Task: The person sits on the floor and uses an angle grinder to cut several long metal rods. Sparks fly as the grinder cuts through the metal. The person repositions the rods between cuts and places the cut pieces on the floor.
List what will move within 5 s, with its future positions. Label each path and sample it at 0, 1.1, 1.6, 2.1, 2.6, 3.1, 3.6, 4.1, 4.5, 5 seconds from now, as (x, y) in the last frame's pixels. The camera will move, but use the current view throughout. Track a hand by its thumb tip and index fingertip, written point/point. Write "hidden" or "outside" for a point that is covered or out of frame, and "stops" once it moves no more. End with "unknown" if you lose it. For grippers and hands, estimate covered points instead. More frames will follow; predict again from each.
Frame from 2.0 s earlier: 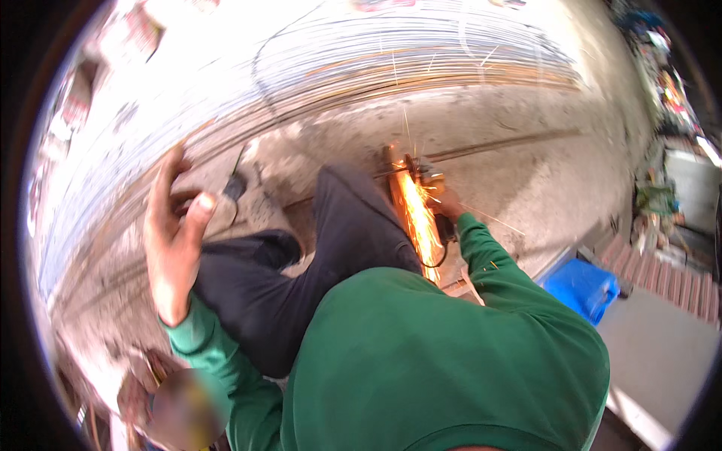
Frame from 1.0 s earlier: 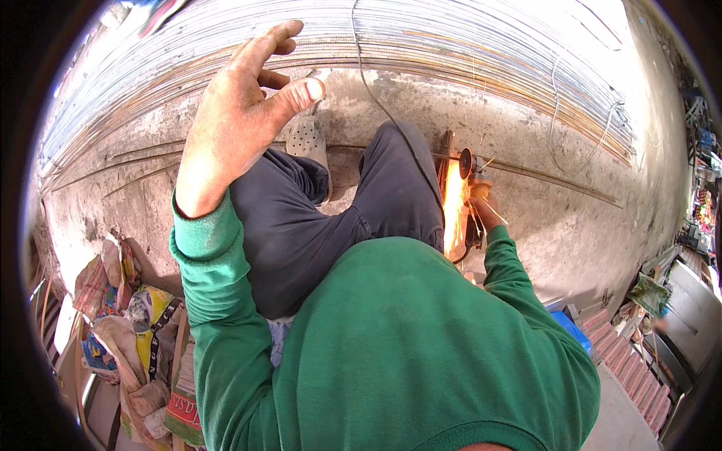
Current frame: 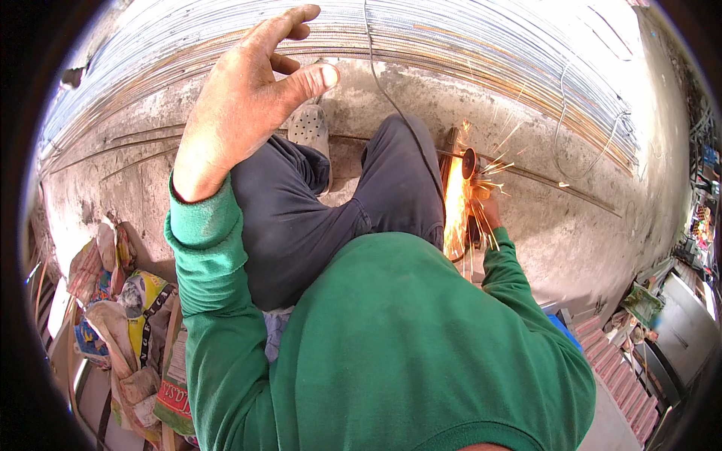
left hand: (340, 79)/(319, 12) (336, 88)/(315, 14) (334, 84)/(312, 14) (333, 85)/(310, 14) (330, 86)/(310, 15) (332, 83)/(308, 15) (332, 80)/(307, 14) (325, 83)/(304, 17) stops

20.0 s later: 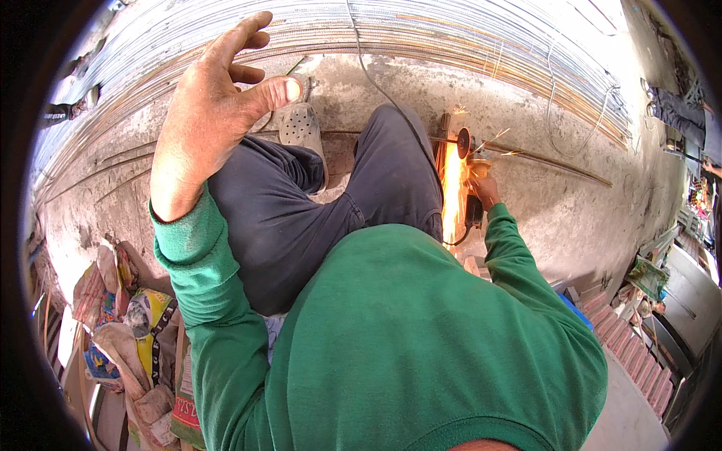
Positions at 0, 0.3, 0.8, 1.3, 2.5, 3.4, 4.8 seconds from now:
orange and black angle grinder: (477, 170) (477, 173) (479, 176) (477, 175) (477, 175) (535, 188) (535, 151)
right hand: (467, 179)/(470, 176) (468, 180)/(468, 180) (465, 189)/(469, 184) (470, 183)/(470, 186) (469, 182)/(470, 181) (537, 188)/(529, 178) (544, 153)/(534, 139)

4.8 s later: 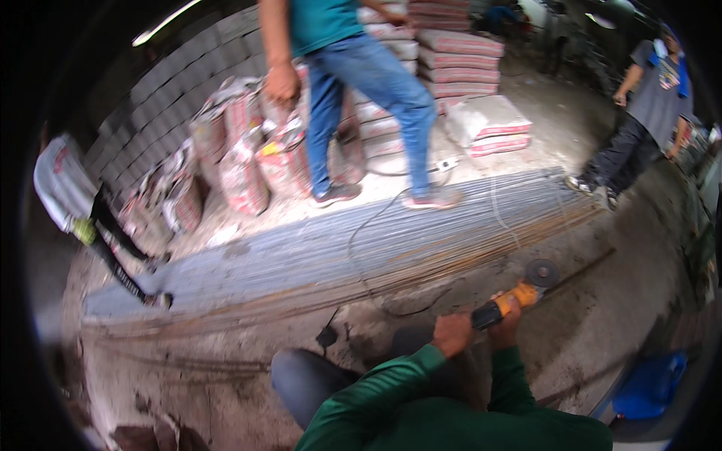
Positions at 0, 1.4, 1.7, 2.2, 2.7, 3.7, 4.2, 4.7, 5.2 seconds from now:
orange and black angle grinder: (513, 299) (383, 324) (384, 325) (404, 331) stops
long rusty metal rod: (573, 274) (491, 326) (490, 329) (487, 332) (491, 330) (505, 329) (511, 330) (505, 335) (499, 340)
left hand: (470, 330)/(466, 313) (367, 344)/(369, 326) (371, 343)/(374, 325) (387, 347)/(392, 330) (390, 344)/(391, 325) (381, 366)/(373, 371) (382, 370)/(369, 375) (385, 367)/(373, 376) (392, 354)/(383, 364)
right hand: (513, 296)/(501, 293) (517, 307)/(516, 316) (518, 310)/(514, 315) (531, 307)/(523, 310) (534, 306)/(525, 308) (540, 323)/(529, 326) (548, 318)/(540, 324) (534, 320)/(525, 321) (518, 330)/(513, 335)

